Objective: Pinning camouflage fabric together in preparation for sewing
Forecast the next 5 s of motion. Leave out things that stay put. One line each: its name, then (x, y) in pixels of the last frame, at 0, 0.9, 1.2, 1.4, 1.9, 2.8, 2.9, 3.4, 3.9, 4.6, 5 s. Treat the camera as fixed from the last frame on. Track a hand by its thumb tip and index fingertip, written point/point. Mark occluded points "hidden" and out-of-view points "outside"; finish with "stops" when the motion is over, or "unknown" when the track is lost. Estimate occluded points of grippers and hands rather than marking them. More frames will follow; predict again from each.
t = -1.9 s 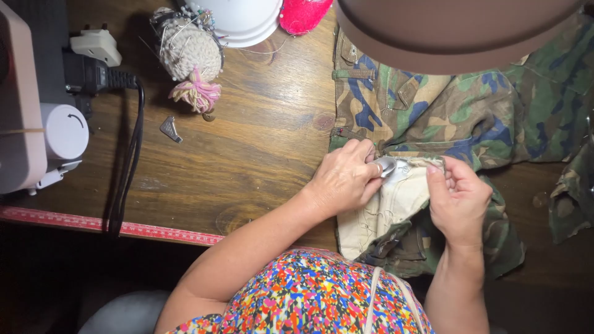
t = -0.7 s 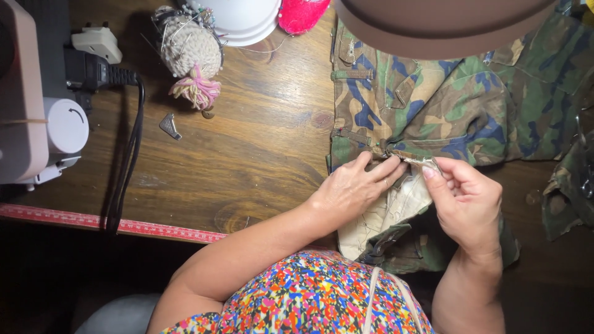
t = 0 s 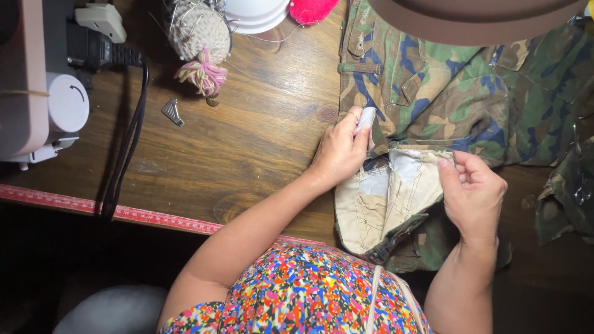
left hand: (366, 130)/(365, 126) (384, 187)/(402, 167) (381, 195)/(392, 186) (379, 154)/(373, 153) (382, 153)/(375, 153) (380, 151)/(375, 148) (381, 148)/(374, 147) (385, 148)/(379, 149) (384, 153)/(375, 151) (368, 158)/(372, 145) (376, 145)/(374, 139)
right hand: (443, 161)/(454, 152) (410, 175)/(411, 167) (410, 182)/(405, 183) (396, 184)/(398, 186) (376, 163)/(392, 150) (388, 151)/(390, 151) (392, 152)/(393, 149) (388, 156)/(393, 154) (397, 160)/(398, 152) (389, 167)/(384, 159) (364, 200)/(364, 165)

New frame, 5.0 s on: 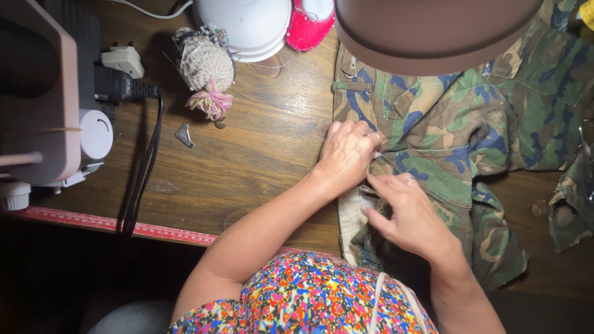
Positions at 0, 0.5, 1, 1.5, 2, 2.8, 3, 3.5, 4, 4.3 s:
left hand: (375, 156)/(372, 150) (375, 141)/(375, 138) (346, 158)/(336, 152) (380, 154)/(369, 151) (386, 160)/(375, 155) (388, 170)/(376, 158) (391, 169)/(380, 157) (386, 159)/(377, 154) stops
right hand: (365, 210)/(364, 175) (370, 195)/(376, 198) (382, 170)/(383, 160) (383, 163)/(386, 154) (388, 167)/(395, 160) (414, 173)/(402, 172) (417, 168)/(407, 167) (386, 175)/(392, 179) (381, 182)/(387, 186) (380, 184)/(386, 186)

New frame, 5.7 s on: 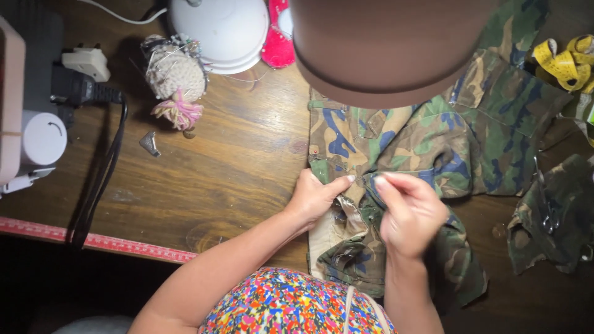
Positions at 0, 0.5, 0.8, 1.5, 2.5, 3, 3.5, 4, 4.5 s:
yellow-headed sewing pin: (378, 178) (367, 172) (360, 177) (358, 173) (355, 183) stops
left hand: (359, 177)/(354, 173) (360, 174)/(354, 171) (357, 176)/(350, 171) (352, 182)/(348, 176) (329, 176)/(336, 179) (345, 182)/(341, 178) (320, 179)/(307, 192) (323, 194)/(325, 186) (317, 189)/(321, 187)
right hand: (379, 182)/(393, 177) (365, 172)/(371, 177) (362, 173)/(361, 183) (361, 164)/(366, 160) (342, 223)/(338, 208) (349, 232)/(343, 229) (343, 229)/(334, 214) (319, 224)/(323, 212) (319, 222)/(316, 214)

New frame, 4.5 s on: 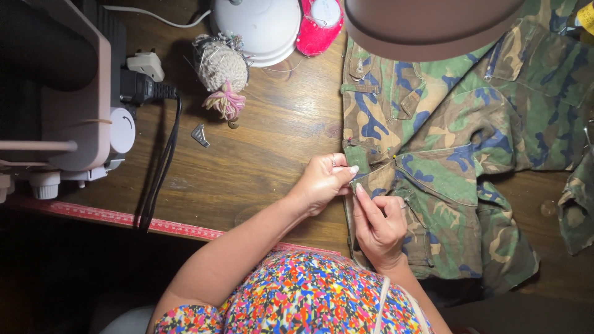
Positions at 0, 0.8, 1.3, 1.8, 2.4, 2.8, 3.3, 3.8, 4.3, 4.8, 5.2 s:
left hand: (353, 172)/(357, 169) (357, 188)/(359, 162) (364, 190)/(377, 165) (365, 191)/(381, 167) (364, 193)/(379, 166) (364, 193)/(379, 165) (354, 188)/(361, 154) (347, 189)/(355, 162) (353, 192)/(361, 160) (350, 184)/(359, 158) (350, 172)/(351, 176)
right hand: (360, 198)/(358, 189) (374, 175)/(371, 163) (379, 184)/(387, 179) (390, 179)/(405, 165) (393, 188)/(406, 174) (391, 179)/(399, 163) (358, 193)/(369, 180) (353, 193)/(364, 182) (367, 179)/(369, 179) (350, 192)/(357, 186) (351, 189)/(358, 172)

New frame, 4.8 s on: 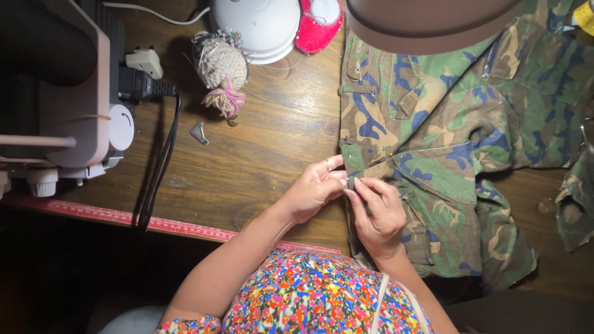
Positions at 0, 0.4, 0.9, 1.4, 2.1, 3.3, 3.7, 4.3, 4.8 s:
left hand: (349, 181)/(357, 155) (348, 170)/(350, 173) (353, 167)/(352, 164) (350, 173)/(350, 164) (354, 182)/(355, 164) (353, 184)/(352, 167) (349, 169)/(350, 162) (351, 177)/(353, 163) (352, 176)/(355, 160)
right hand: (349, 189)/(356, 182) (350, 186)/(357, 169) (355, 185)/(358, 185) (351, 179)/(355, 179) (357, 178)/(361, 176) (362, 175)/(363, 177) (355, 182)/(358, 179) (353, 185)/(363, 177) (357, 179)/(358, 179)

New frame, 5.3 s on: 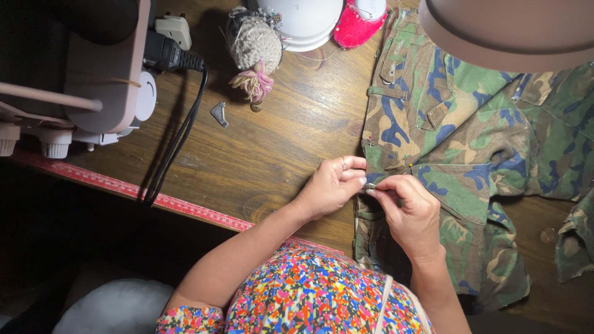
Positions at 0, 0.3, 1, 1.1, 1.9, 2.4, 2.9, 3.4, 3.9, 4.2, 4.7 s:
left hand: (369, 183)/(375, 164) (369, 189)/(371, 166) (362, 189)/(369, 161) (365, 186)/(371, 159) (365, 189)/(367, 166) (361, 190)/(374, 174) (359, 185)/(370, 182) (357, 187)/(361, 178) (357, 192)/(359, 174) (358, 180)/(357, 181) (362, 180)/(353, 190)
right hand: (372, 188)/(377, 188) (374, 189)/(375, 193) (372, 193)/(370, 193) (369, 193)/(367, 190) (373, 191)/(371, 192) (373, 190)/(372, 189) (371, 187)/(365, 167) (368, 180)/(379, 183) (378, 171)/(378, 170) (366, 193)/(377, 187) (372, 193)/(378, 198)

